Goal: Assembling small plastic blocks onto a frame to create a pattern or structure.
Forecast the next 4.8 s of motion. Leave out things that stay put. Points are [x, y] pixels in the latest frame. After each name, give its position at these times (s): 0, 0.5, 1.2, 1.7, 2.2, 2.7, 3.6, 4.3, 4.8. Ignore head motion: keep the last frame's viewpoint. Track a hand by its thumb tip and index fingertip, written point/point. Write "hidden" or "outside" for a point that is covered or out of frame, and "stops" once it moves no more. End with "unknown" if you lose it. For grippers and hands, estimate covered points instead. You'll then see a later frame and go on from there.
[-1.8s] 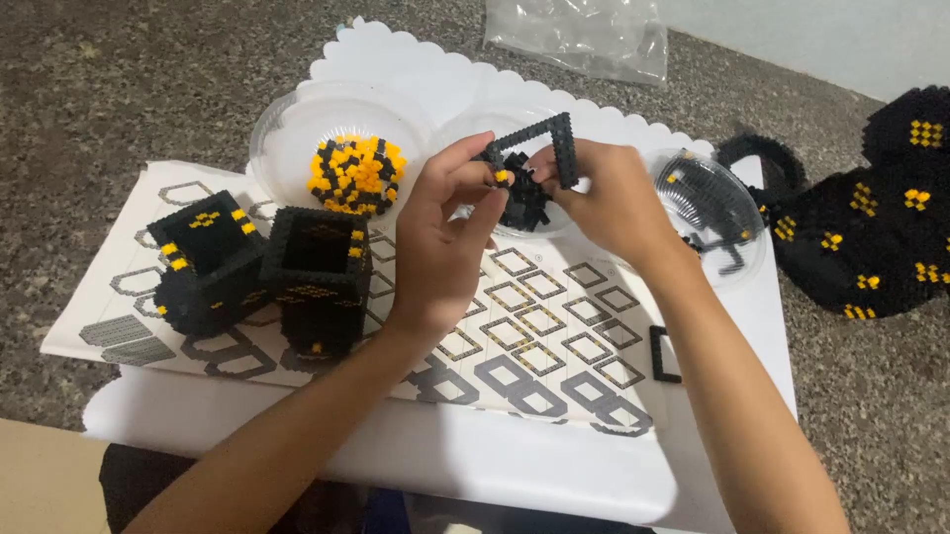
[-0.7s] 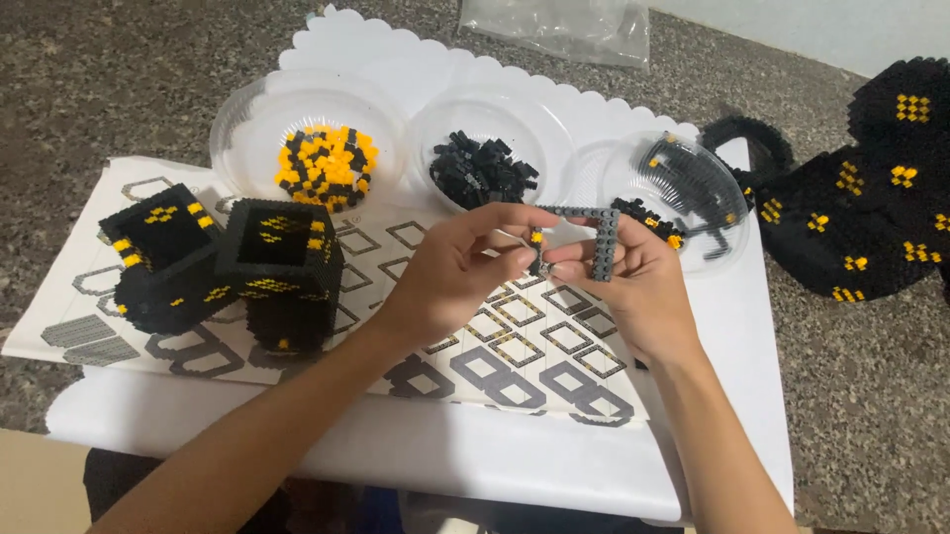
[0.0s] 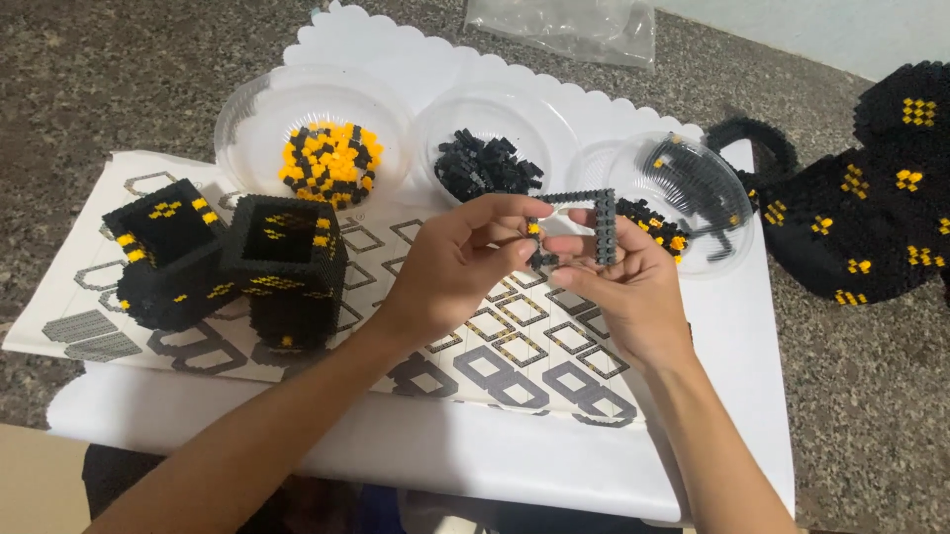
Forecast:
black brick frame with yellow stripe: [572, 227] [573, 229] [574, 229] [573, 228] [574, 223] [571, 217] [545, 285] stops
small white plastic hammer: [514, 228] [514, 228] [514, 228] hidden hidden hidden [463, 253] [513, 275] [503, 280]
left hand: [527, 249]/[544, 213] [527, 251]/[543, 213] [528, 251]/[543, 214] [526, 255]/[539, 215] [529, 257]/[540, 217] [527, 255]/[538, 214] [454, 261]/[446, 248] [534, 268]/[525, 285] [516, 281]/[495, 305]
right hand: [556, 278]/[572, 218] [554, 274]/[571, 218] [554, 276]/[572, 219] [556, 275]/[573, 222] [560, 272]/[572, 218] [557, 276]/[572, 208] [568, 260]/[561, 240] [559, 318]/[550, 255] [562, 319]/[549, 257]

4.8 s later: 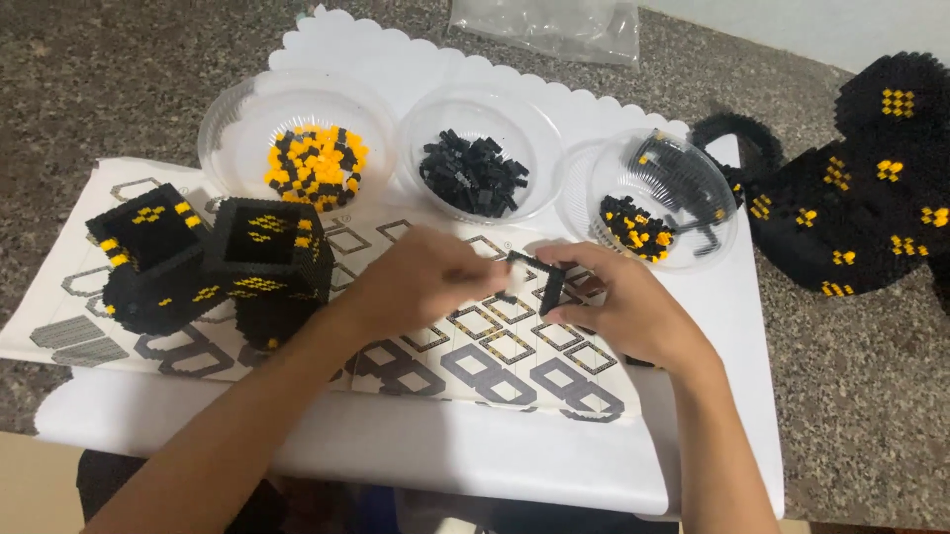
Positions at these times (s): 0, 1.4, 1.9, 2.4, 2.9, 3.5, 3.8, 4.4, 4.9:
black brick frame with yellow stripe: [531, 282] [525, 283] [525, 276] [539, 261] [519, 290] stops
small white plastic hammer: [482, 276] [487, 279] [480, 247] [482, 247] [473, 268] [470, 258] [463, 260] [454, 264] [407, 276]
left hand: [498, 277]/[478, 302] [508, 292]/[502, 312] [500, 247]/[518, 239] [503, 249]/[518, 233] [497, 270]/[512, 273] [494, 247]/[516, 256] [483, 253]/[486, 262] [475, 261]/[482, 251] [497, 268]/[500, 248]
right hand: [546, 315]/[533, 254] [539, 316]/[526, 255] [560, 291]/[537, 233] [572, 267]/[563, 225] [544, 319]/[531, 255] [540, 321]/[530, 262] [538, 319]/[526, 257] [537, 326]/[530, 264] [540, 322]/[523, 258]

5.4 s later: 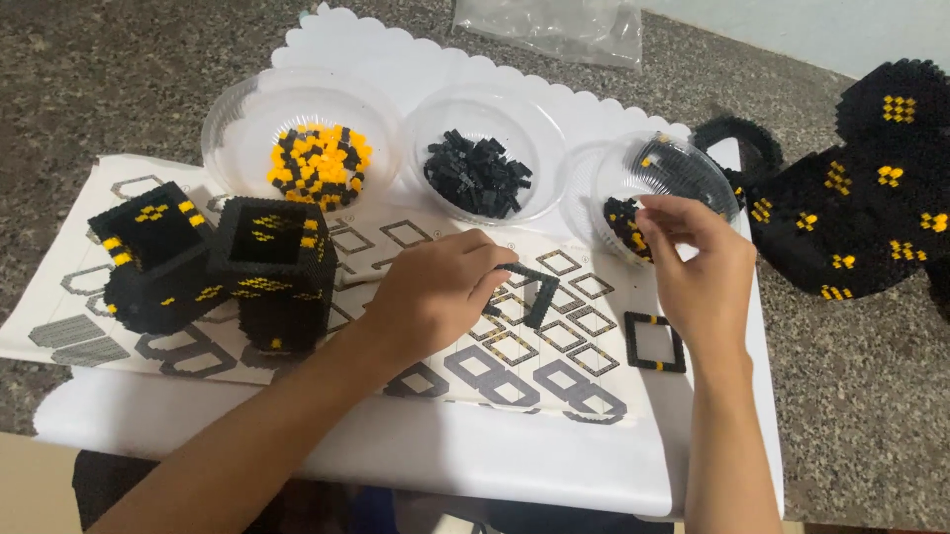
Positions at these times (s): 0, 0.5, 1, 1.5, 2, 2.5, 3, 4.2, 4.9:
black brick frame with yellow stripe: [522, 292] [522, 294] [522, 295] [519, 284] [531, 263] [531, 249] [537, 243] [550, 238] [547, 233]
tiny black brick: hidden hidden hidden [637, 213] [597, 221] [533, 276] [522, 271] [531, 264] [531, 261]
left hand: [507, 269]/[512, 258] [509, 266]/[513, 257] [507, 266]/[512, 257] [503, 258]/[513, 252] [505, 235]/[513, 229] [504, 238]/[510, 209] [504, 237]/[516, 208] [514, 260]/[520, 190] [515, 265]/[513, 193]
right hand: [645, 222]/[643, 202] [636, 252]/[633, 216] [634, 254]/[624, 226] [642, 218]/[641, 200] [605, 224]/[598, 223] [553, 272]/[535, 263] [526, 281]/[520, 266] [537, 270]/[532, 256] [541, 268]/[536, 250]

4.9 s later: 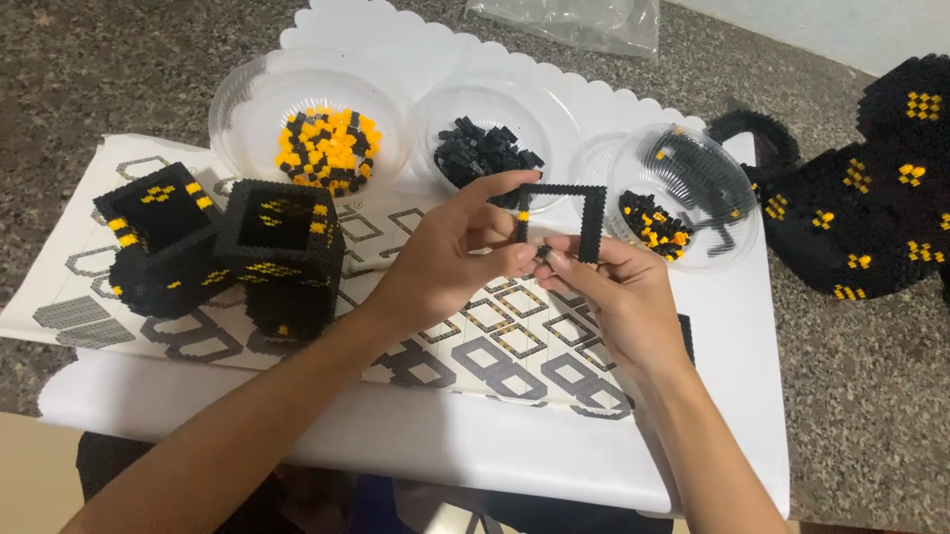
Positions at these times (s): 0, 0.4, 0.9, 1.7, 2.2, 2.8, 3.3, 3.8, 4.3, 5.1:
black brick frame with yellow stripe: [561, 224] [559, 226] [561, 229] [558, 228] [558, 229] [556, 226] [547, 255] [533, 263] stops
small white plastic hammer: [417, 266] [417, 266] [417, 266] [417, 266] [417, 266] [417, 266] [417, 266] [455, 252] [515, 244] [504, 279]
left hand: [528, 256]/[527, 181] [532, 259]/[531, 180] [529, 260]/[531, 181] [531, 264]/[531, 183] [529, 255]/[530, 185] [524, 250]/[526, 185] [522, 258]/[522, 215] [457, 254]/[443, 243] [519, 246]/[529, 249] [519, 285]/[508, 298]
right hand: [553, 259]/[548, 241] [552, 262]/[549, 245] [550, 264]/[546, 245] [548, 265]/[545, 246] [548, 266]/[546, 244] [549, 282]/[548, 235] [581, 260]/[572, 225] [562, 277]/[558, 239] [561, 297]/[547, 245] [559, 293]/[550, 243]

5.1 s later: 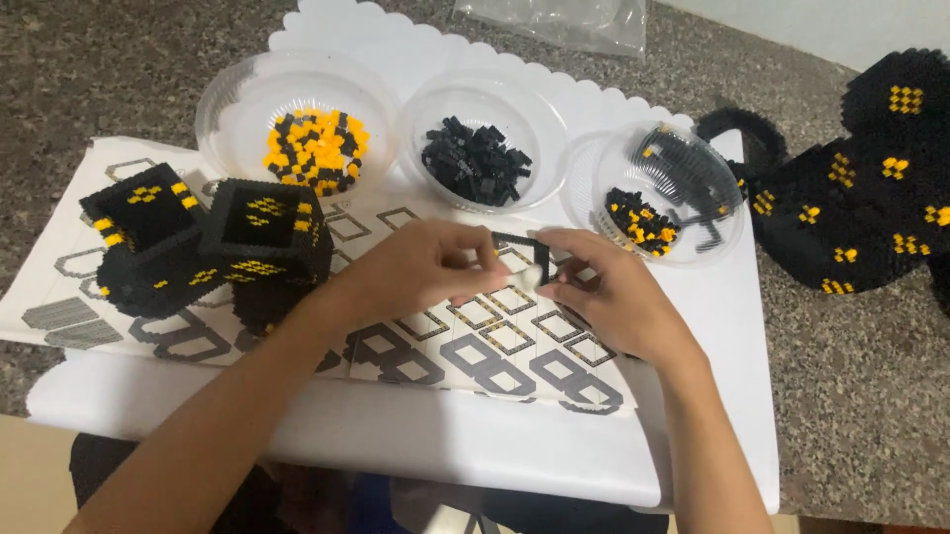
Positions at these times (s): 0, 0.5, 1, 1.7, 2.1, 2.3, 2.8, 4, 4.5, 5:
black brick frame with yellow stripe: [518, 258] [518, 260] [517, 262] [507, 283] [505, 285] [499, 287] [500, 288] [505, 288] [518, 271] [523, 268]
small white plastic hammer: [487, 273] [478, 268] [470, 240] [484, 238] [477, 241] [478, 240] [487, 248] [498, 268] [482, 258] [479, 273]
left hand: [504, 280]/[494, 293] [493, 268]/[488, 283] [485, 238]/[472, 254] [489, 244]/[490, 251] [487, 236]/[479, 253] [494, 238]/[486, 255] [497, 246]/[487, 265] [513, 274]/[503, 298] [496, 267]/[493, 280] [505, 280]/[491, 300]
right hand: [546, 288]/[537, 239] [545, 286]/[537, 238] [547, 292]/[540, 243] [538, 316]/[533, 245] [533, 316]/[531, 245] [532, 319]/[526, 258] [527, 317]/[525, 250] [526, 317]/[524, 244] [548, 303]/[544, 238] [550, 299]/[545, 240]

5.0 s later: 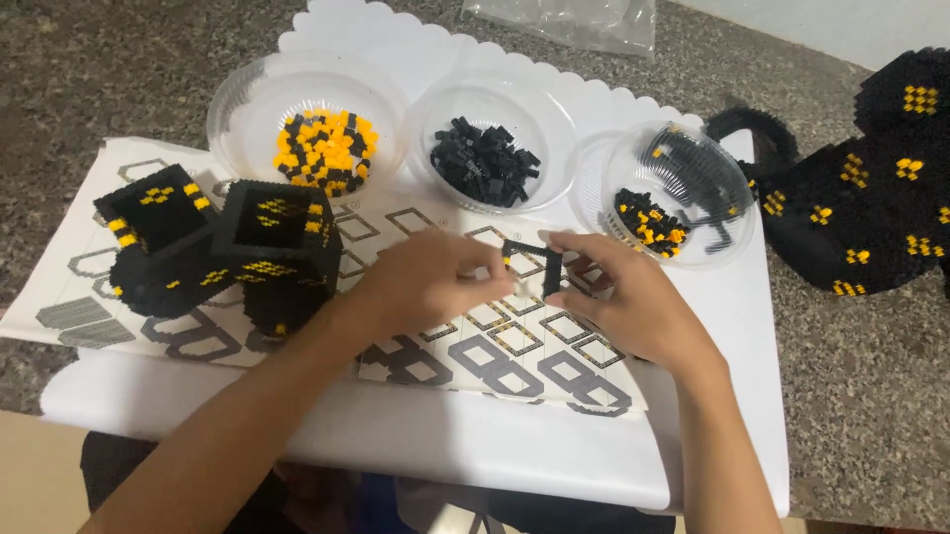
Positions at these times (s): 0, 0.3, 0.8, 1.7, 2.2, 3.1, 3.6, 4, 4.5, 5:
black brick frame with yellow stripe: [530, 270] [529, 268] [530, 270] [530, 271] [528, 274] [541, 245] stops
small white plastic hammer: [487, 274] [494, 258] [471, 259] [475, 233] [474, 237] hidden hidden hidden hidden hidden
left hand: [513, 282]/[498, 301] [513, 265]/[506, 287] [490, 255]/[484, 262] [493, 227]/[493, 240] [492, 235]/[489, 231] [511, 244]/[514, 238] [511, 239]/[514, 229] stops
right hand: [557, 301]/[552, 241] [552, 301]/[549, 240] [555, 300]/[552, 242] [553, 298]/[550, 240] [552, 300]/[543, 241] [576, 257]/[593, 207] [575, 260]/[592, 213] [578, 255]/[592, 210] [589, 246]/[603, 209] [604, 232]/[614, 203]

